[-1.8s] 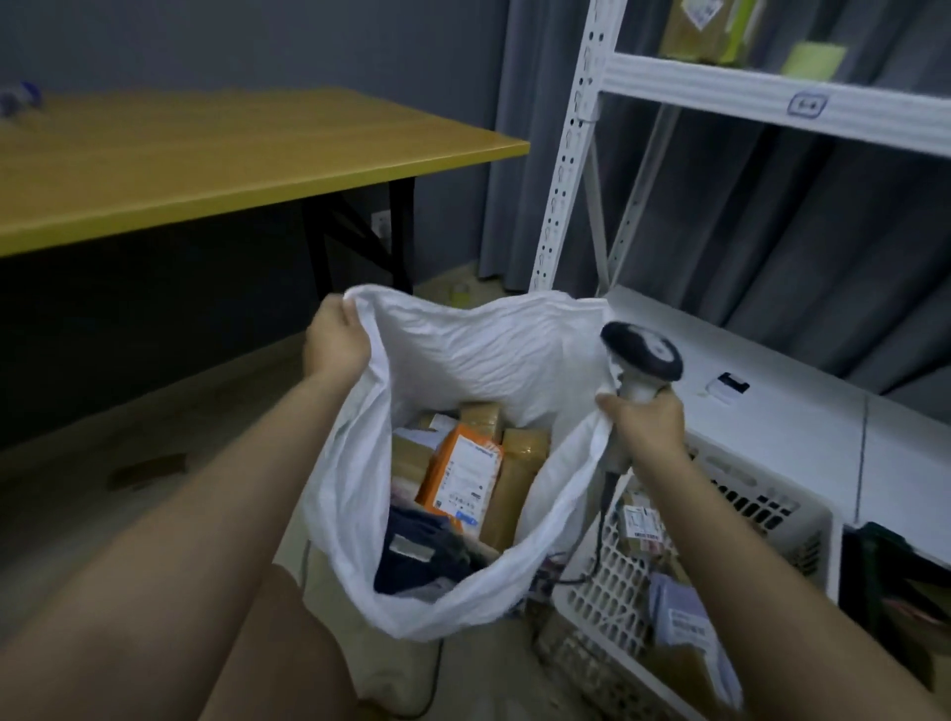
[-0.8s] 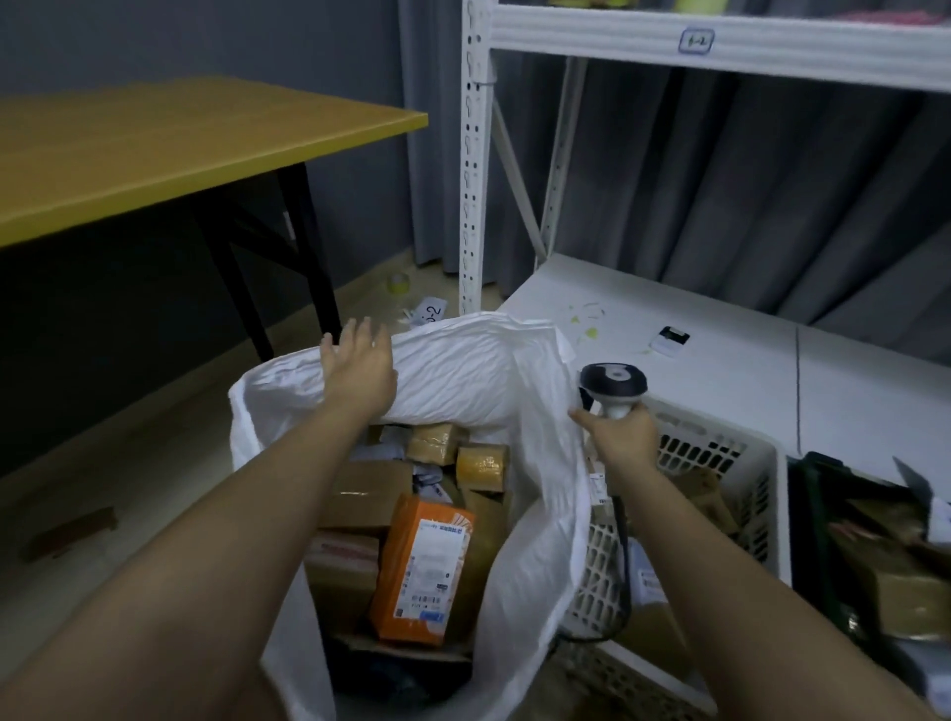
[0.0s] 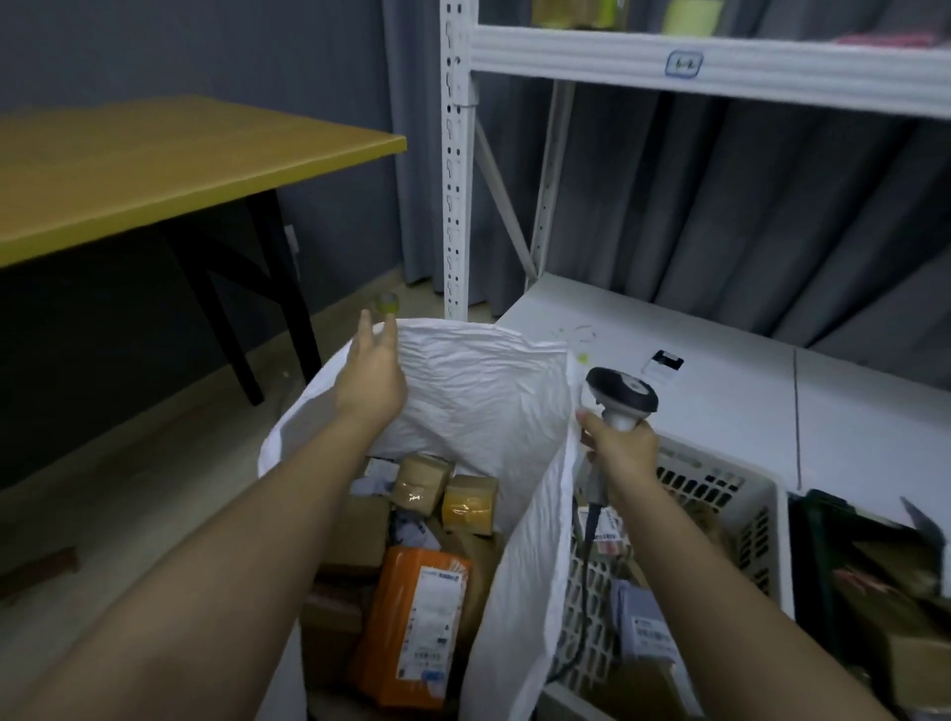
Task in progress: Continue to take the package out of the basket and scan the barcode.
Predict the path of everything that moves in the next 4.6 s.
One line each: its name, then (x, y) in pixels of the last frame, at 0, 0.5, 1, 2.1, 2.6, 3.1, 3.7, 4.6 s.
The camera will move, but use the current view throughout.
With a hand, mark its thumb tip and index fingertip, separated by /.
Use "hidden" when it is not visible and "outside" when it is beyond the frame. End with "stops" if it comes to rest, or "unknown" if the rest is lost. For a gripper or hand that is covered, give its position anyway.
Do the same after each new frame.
white woven bag: (431, 513) (395, 555) stops
barcode scanner: (620, 403) (837, 477) (916, 667) (780, 653) (819, 533) (673, 505) (584, 546) (543, 601)
oblong brown box with white label: (642, 691) (642, 691) (642, 691) (670, 649) (685, 495) (504, 538) (452, 628) (392, 568)
left hand: (383, 366)/(385, 310) (634, 477)/(634, 438) (763, 583)/(751, 559) (699, 676)/(647, 610) (684, 536)/(617, 443) (477, 639)/(415, 507) (422, 605)/(410, 549) (375, 537)/(358, 476)
right hand: (576, 410)/(594, 416) (787, 481)/(778, 470) (866, 671)/(886, 710) (748, 659)/(743, 660) (758, 521)/(759, 523) (582, 512)/(619, 496) (542, 580)/(557, 549) (561, 650)/(589, 666)

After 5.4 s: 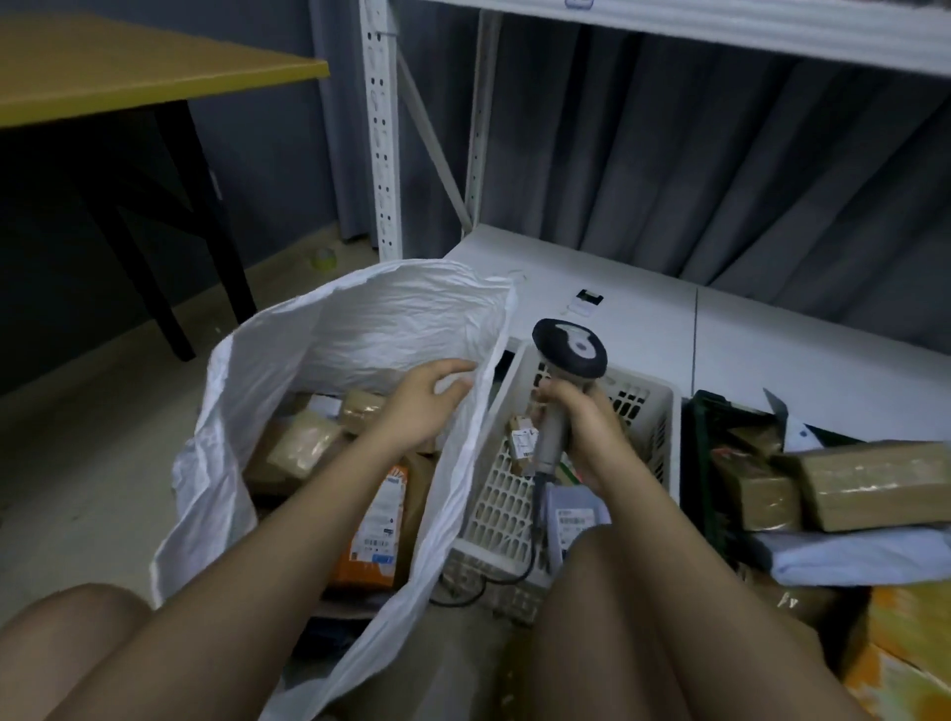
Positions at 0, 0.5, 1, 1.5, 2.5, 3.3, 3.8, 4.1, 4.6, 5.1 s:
barcode scanner: (568, 360) (590, 407) (563, 428) (579, 391) (357, 378) (365, 407) (335, 393) (329, 376) (482, 376) (565, 414)
lavender-gray mailer: (575, 520) (575, 520) (572, 553) (584, 475) (467, 391) (454, 389) (435, 375) (415, 330) (409, 380) (409, 380)
brown box with green and red tape: (562, 507) (562, 507) (562, 507) (562, 507) (562, 507) (562, 507) (562, 507) (562, 507) (562, 507) (549, 531)
left hand: (470, 376)/(476, 362) (580, 429)/(574, 409) (556, 441)/(555, 432) (574, 408)/(567, 397) (377, 410)/(372, 391) (382, 434)/(363, 394) (352, 413)/(334, 389) (344, 394)/(322, 374) (493, 398)/(479, 374) (569, 432)/(556, 401)
right hand: (538, 388)/(541, 384) (600, 448)/(580, 429) (582, 508)/(602, 481) (608, 453)/(630, 448) (510, 329)/(521, 322) (498, 327)/(507, 322) (472, 329)/(485, 317) (432, 362)/(443, 337) (576, 403)/(569, 393) (558, 522)/(573, 488)

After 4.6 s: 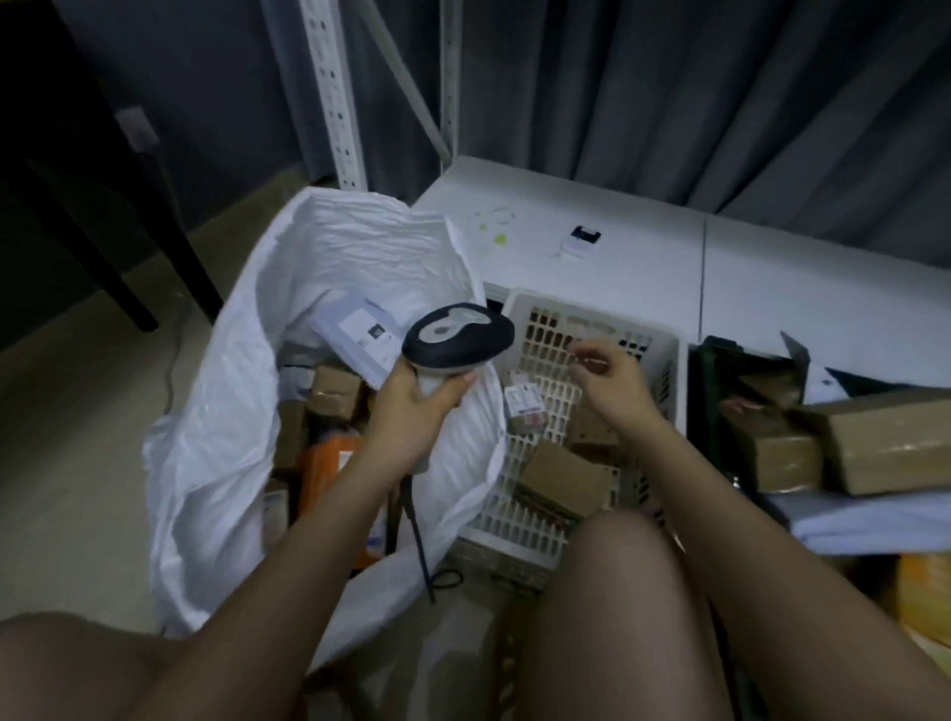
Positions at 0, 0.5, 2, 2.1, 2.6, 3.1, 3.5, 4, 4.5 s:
barcode scanner: (455, 345) (557, 378) (349, 456) (355, 473) (408, 467) (382, 459) (361, 426) (342, 422) (321, 416)
brown box with green and red tape: (563, 483) (548, 484) (465, 466) (465, 479) (487, 479) (488, 468) (458, 427) (466, 429) (444, 446)
left hand: (469, 373)/(452, 343) (563, 399)/(547, 363) (383, 481)/(351, 443) (380, 496)/(356, 460) (427, 491)/(408, 457) (401, 476)/(379, 447) (388, 443)/(366, 416) (371, 451)/(358, 418) (353, 446)/(331, 400)
right hand: (571, 365)/(562, 353) (555, 486)/(570, 447) (455, 511)/(475, 488) (460, 515)/(466, 512) (491, 500)/(505, 465) (502, 519)/(515, 453) (463, 504)/(488, 447) (489, 409)/(484, 417) (471, 412)/(475, 404)

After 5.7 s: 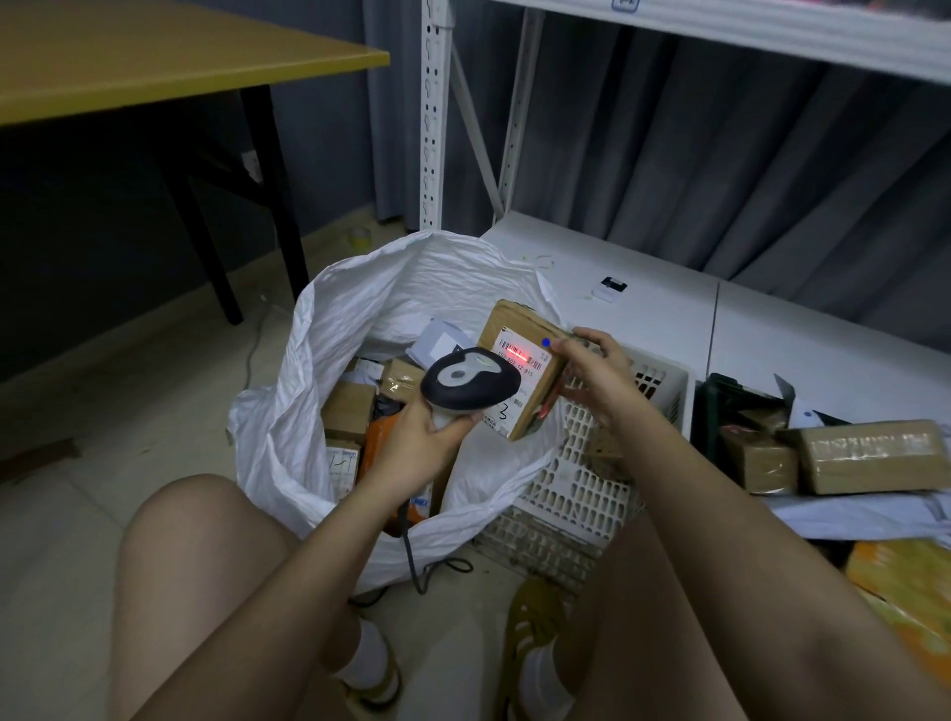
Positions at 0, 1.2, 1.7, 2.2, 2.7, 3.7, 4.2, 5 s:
barcode scanner: (468, 387) (376, 337) (557, 347) (629, 365) (621, 365) (529, 307) (400, 319) (416, 317)
brown box with green and red tape: (525, 367) (345, 361) stops
brown box with black printed pattern: (606, 452) (606, 452) (606, 452) (621, 429) (610, 439) (581, 367) (460, 361) (455, 366)
left hand: (480, 411)/(464, 375) (392, 350)/(372, 330) (567, 368)/(552, 348) (639, 377)/(623, 363) (629, 375)/(619, 364) (545, 326)/(521, 303) (419, 330)/(409, 318) (435, 332)/(439, 326)
right hand: (550, 349)/(566, 333) (460, 348)/(467, 346) (643, 383)/(638, 371) (609, 440)/(629, 418) (608, 463)/(614, 409) (566, 379)/(625, 337) (449, 374)/(495, 332) (450, 353)/(474, 354)

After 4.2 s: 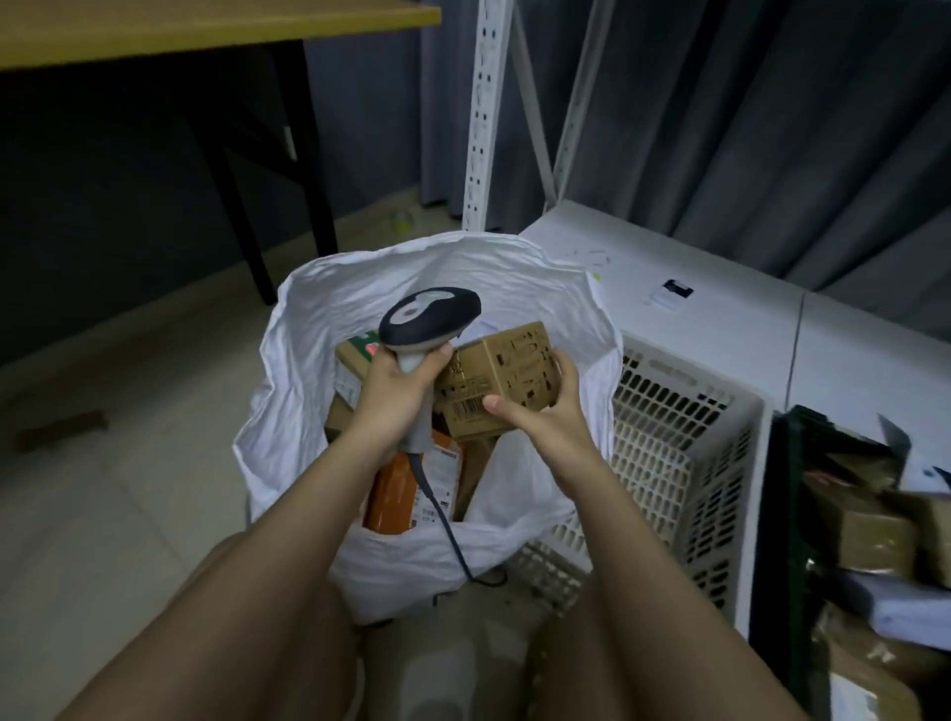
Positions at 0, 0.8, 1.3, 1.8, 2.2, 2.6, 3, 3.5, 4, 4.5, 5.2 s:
barcode scanner: (426, 327) (448, 324) (409, 318) (417, 327) (431, 334) (438, 342) (442, 350) (461, 374) (465, 375) (440, 351) (404, 327)
brown box with black printed pattern: (496, 381) (491, 388) (473, 371) (468, 394) (470, 416) (472, 434) (516, 391) (524, 390) (519, 394) (513, 389) (483, 382)
left hand: (449, 341)/(439, 325) (469, 345)/(475, 336) (433, 330)/(432, 323) (440, 342)/(435, 326) (450, 353)/(449, 334) (455, 363)/(456, 343) (457, 373)/(460, 357) (471, 398)/(466, 369) (474, 400)/(468, 365) (451, 375)/(440, 346) (418, 348)/(406, 327)
right hand: (482, 399)/(542, 345) (485, 368)/(514, 369) (505, 385)/(507, 355) (497, 384)/(508, 388) (502, 365)/(503, 383) (508, 376)/(498, 367) (556, 361)/(567, 354) (562, 370)/(568, 359) (556, 371)/(563, 358) (555, 368)/(566, 360) (535, 389)/(528, 374)

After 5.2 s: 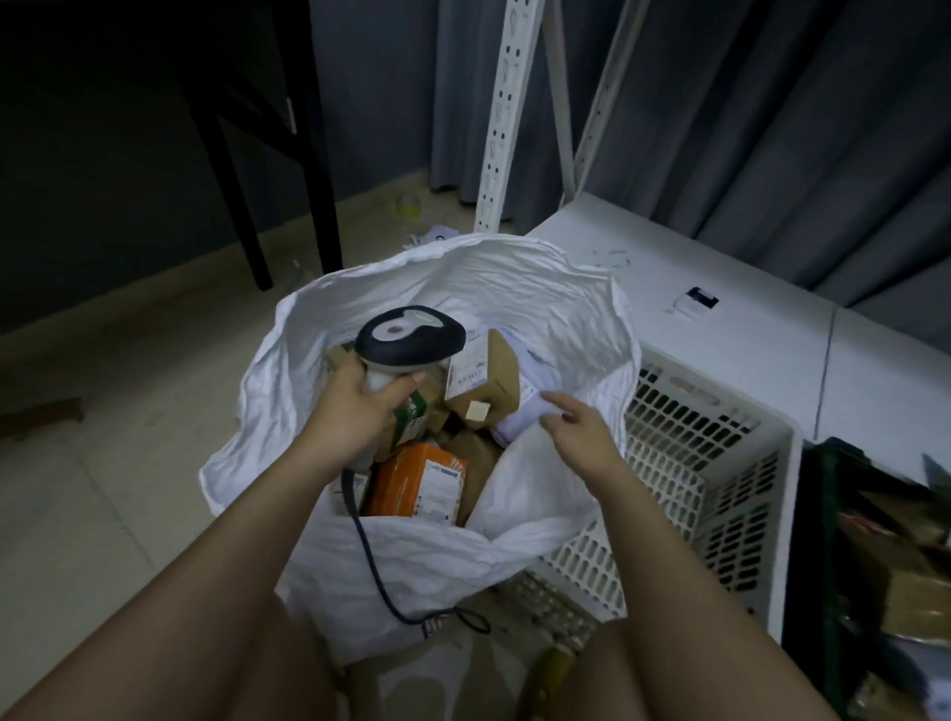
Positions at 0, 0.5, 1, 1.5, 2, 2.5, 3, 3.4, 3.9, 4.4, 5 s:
barcode scanner: (407, 345) (597, 407) (633, 382) (617, 387) (613, 369) (439, 331) (425, 361) (427, 373) (424, 379) (361, 346) (529, 383)
small taped box with barcode label: hidden (610, 451) (610, 451) (605, 447) (697, 384) (528, 370) (497, 377) (491, 378) (492, 380) (531, 334) hidden
left hand: (422, 370)/(409, 343) (604, 440)/(595, 418) (643, 400)/(622, 371) (618, 406)/(617, 388) (627, 390)/(609, 362) (466, 359)/(439, 321) (445, 388)/(423, 350) (444, 400)/(423, 355) (438, 404)/(419, 363) (380, 371)/(360, 340) (551, 421)/(526, 371)
right hand: (550, 415)/(542, 395) (719, 470)/(704, 450) (631, 463)/(634, 463) (585, 463)/(626, 457) (677, 417)/(727, 395) (514, 422)/(554, 353) (520, 386)/(526, 357) (511, 388)/(512, 357) (511, 389)/(515, 358) (530, 367)/(552, 347) (644, 472)/(628, 454)

